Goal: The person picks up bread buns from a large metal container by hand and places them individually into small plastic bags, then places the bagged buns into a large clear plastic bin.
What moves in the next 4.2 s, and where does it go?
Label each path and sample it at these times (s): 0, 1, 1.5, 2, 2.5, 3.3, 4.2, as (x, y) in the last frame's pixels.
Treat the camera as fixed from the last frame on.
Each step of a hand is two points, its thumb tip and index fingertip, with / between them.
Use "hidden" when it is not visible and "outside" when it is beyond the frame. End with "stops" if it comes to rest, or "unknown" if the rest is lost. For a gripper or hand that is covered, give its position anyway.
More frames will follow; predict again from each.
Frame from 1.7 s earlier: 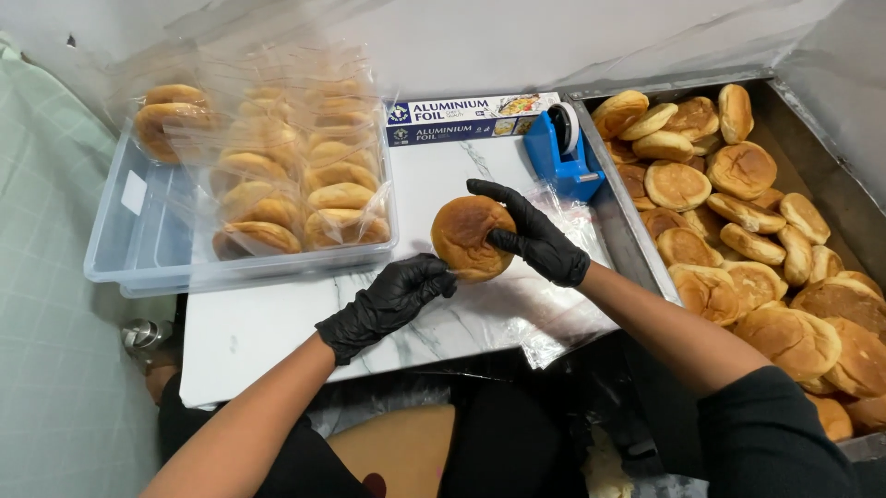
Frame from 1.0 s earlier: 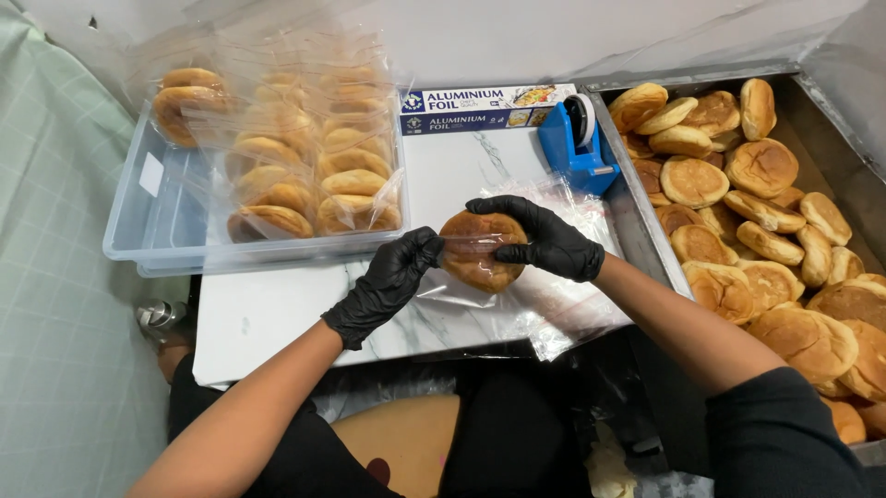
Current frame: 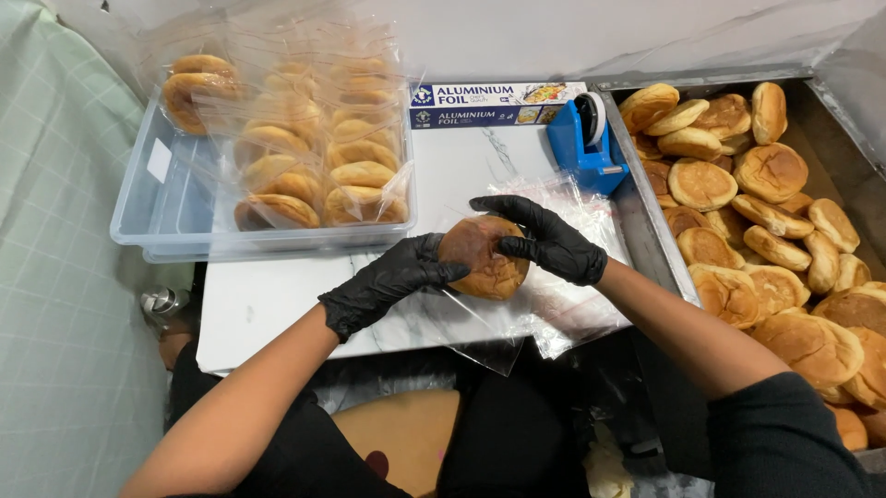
dark golden bread bun: (483, 257) (480, 267) (473, 269) (470, 259) (458, 277) (486, 265) (471, 269)
small clear plastic bag: (483, 290) (476, 279) (475, 273) (466, 266) (457, 267) (486, 254) (494, 256)
left hand: (480, 271)/(478, 255) (468, 259)/(460, 236) (468, 253)/(462, 229) (456, 229)/(465, 221) (450, 218)/(460, 207) (468, 288)/(452, 226) (463, 266)/(453, 216)
right hand: (495, 241)/(482, 206) (497, 211)/(495, 209) (488, 242)/(489, 202) (488, 253)/(491, 218) (485, 252)/(486, 227) (501, 238)/(498, 225) (501, 252)/(482, 229)

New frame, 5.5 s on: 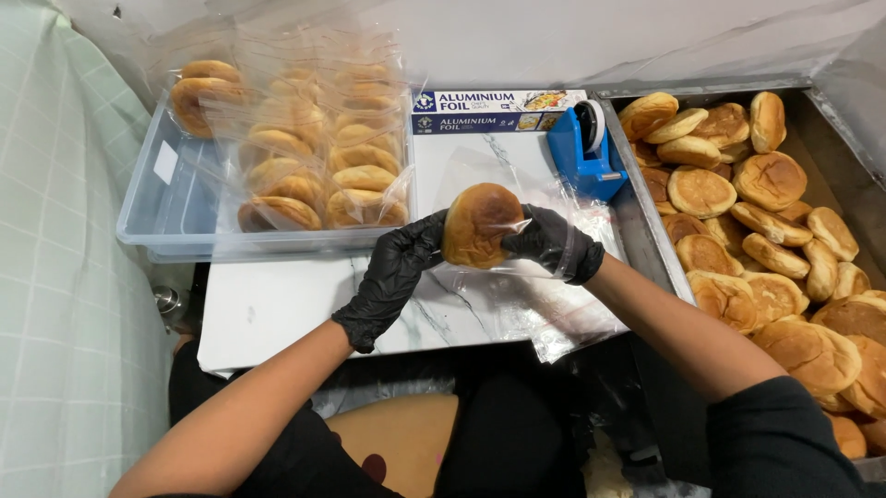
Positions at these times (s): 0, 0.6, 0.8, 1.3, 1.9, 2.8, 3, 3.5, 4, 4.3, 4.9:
dark golden bread bun: (482, 225) (477, 229) (471, 223) (468, 235) (464, 240) (464, 256) (463, 255) (466, 264) (437, 235) (456, 232) (475, 215)
small clear plastic bag: (501, 225) (499, 231) (496, 226) (495, 235) (491, 238) (491, 254) (491, 252) (493, 258) (460, 218) (470, 211) (483, 194)
left hand: (443, 234)/(446, 209) (470, 248)/(461, 217) (458, 238)/(452, 216) (463, 241)/(455, 222) (466, 235)/(459, 219) (470, 239)/(465, 214) (462, 235)/(459, 214) (459, 246)/(468, 233) (425, 209)/(434, 207) (445, 219)/(450, 210) (465, 216)/(455, 199)
right hand: (508, 204)/(491, 210) (513, 239)/(505, 212) (515, 242)/(498, 213) (517, 220)/(509, 205) (501, 230)/(501, 223) (508, 217)/(484, 201) (512, 215)/(483, 203) (500, 223)/(492, 217) (510, 243)/(503, 183) (540, 203)/(531, 180) (502, 250)/(493, 241)

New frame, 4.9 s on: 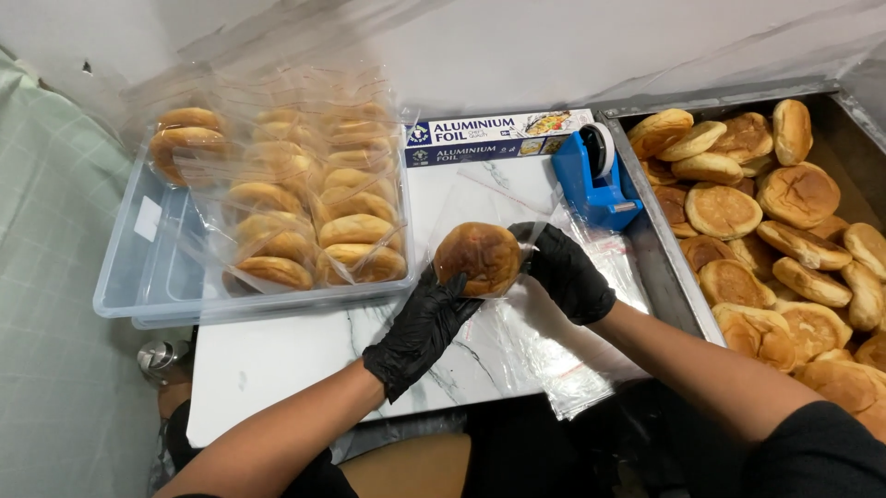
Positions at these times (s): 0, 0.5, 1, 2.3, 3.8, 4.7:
dark golden bread bun: (478, 259) (499, 268) (500, 264) outside (185, 178) (180, 183)
small clear plastic bag: (486, 235) (494, 250) (495, 243) outside (176, 164) (179, 170)
left hand: (467, 269)/(455, 249) (471, 281)/(468, 252) (455, 268)/(462, 250) (6, 210)/outside (195, 225)/(192, 206) (128, 129)/(142, 123)
right hand: (509, 289)/(499, 279) (527, 230)/(528, 226) (529, 231)/(527, 230) (601, 191)/(595, 186) (609, 184)/(605, 180) (608, 174)/(609, 172)

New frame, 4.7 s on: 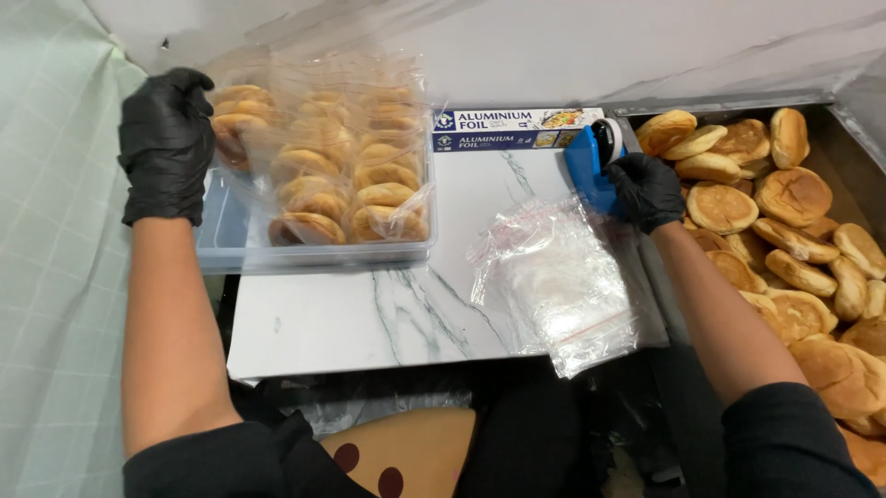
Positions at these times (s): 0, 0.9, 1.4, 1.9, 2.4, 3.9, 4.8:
small clear plastic bag: (556, 277) (556, 277) (544, 275) (536, 252) (487, 276) (502, 283) (495, 286)
left hand: (197, 90)/(209, 86) (480, 348)/(501, 311) (480, 349)/(503, 311) (479, 295)/(474, 256) (468, 255)/(460, 224) (498, 297)/(500, 253) (471, 269)/(462, 246)
right hand: (611, 163)/(613, 161) (522, 274)/(502, 208) (536, 224)/(531, 182) (555, 196)/(560, 190) (502, 253)/(503, 237) (510, 256)/(511, 197) (501, 255)/(500, 246)

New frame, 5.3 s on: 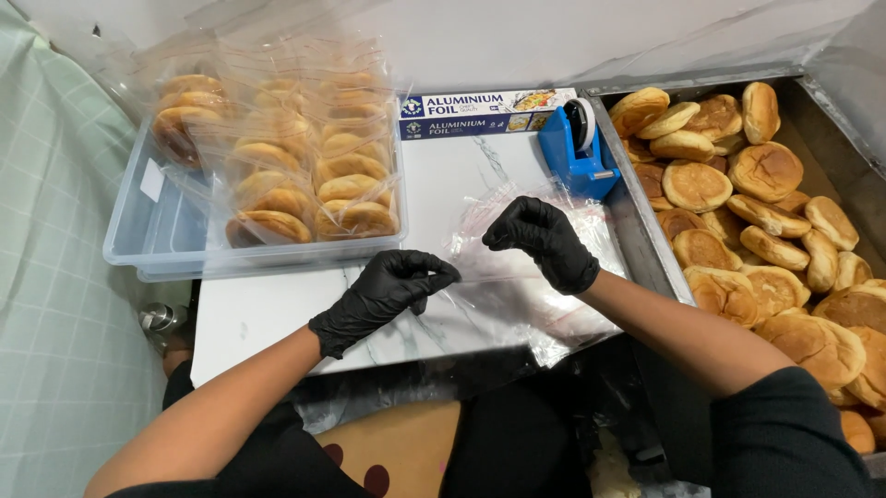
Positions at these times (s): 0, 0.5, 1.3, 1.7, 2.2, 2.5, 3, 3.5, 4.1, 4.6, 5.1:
small clear plastic bag: (491, 292) (481, 309) (486, 311) (466, 319) (482, 306) (487, 288) (478, 271) (473, 272) (465, 283) (466, 349) (473, 320)
golden bread bun: (768, 216) (768, 216) (768, 216) (768, 216) (768, 216) (768, 216) (767, 211) (763, 179) (756, 158) (546, 156) (468, 234)
left hand: (453, 282)/(454, 269) (444, 278)/(443, 263) (440, 274)/(440, 286) (426, 248)/(431, 248) (427, 266)/(429, 259) (434, 279)/(439, 268) (418, 261)/(418, 255) (412, 258)/(414, 254) (416, 262)/(419, 247) (432, 298)/(442, 293) (450, 292)/(457, 282)
right hand: (503, 221)/(499, 225) (472, 256)/(475, 244) (485, 244)/(490, 236) (482, 239)/(480, 243) (503, 215)/(493, 213) (653, 110)/(651, 91) (724, 210)/(751, 194) (782, 191)/(802, 179) (775, 152)/(764, 145) (558, 144)/(572, 100) (485, 237)/(483, 186)

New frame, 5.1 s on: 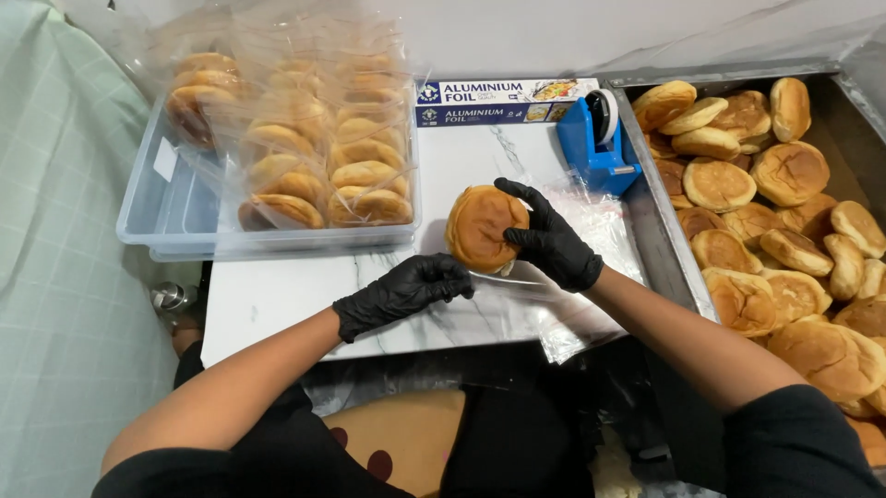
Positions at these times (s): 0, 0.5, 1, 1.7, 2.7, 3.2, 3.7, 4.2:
small clear plastic bag: (487, 315) (480, 292) (479, 292) (476, 318) (495, 235) (473, 234) stops
golden bread bun: (487, 228) (488, 222) (484, 223) (487, 302) (505, 219) (487, 228) (479, 238) (464, 231)
left hand: (465, 287)/(472, 276) (448, 253)/(448, 253) (446, 247)/(447, 246) (459, 257)/(457, 252) (465, 249)/(465, 224) (442, 229)/(455, 221) (470, 224)/(465, 214) (456, 214)/(451, 201)
right hand: (503, 232)/(503, 179) (509, 219)/(503, 180) (495, 288)/(495, 190) (484, 282)/(464, 253) (512, 223)/(533, 159) (503, 216)/(516, 175) (522, 205)/(530, 208) (515, 216)/(520, 218)

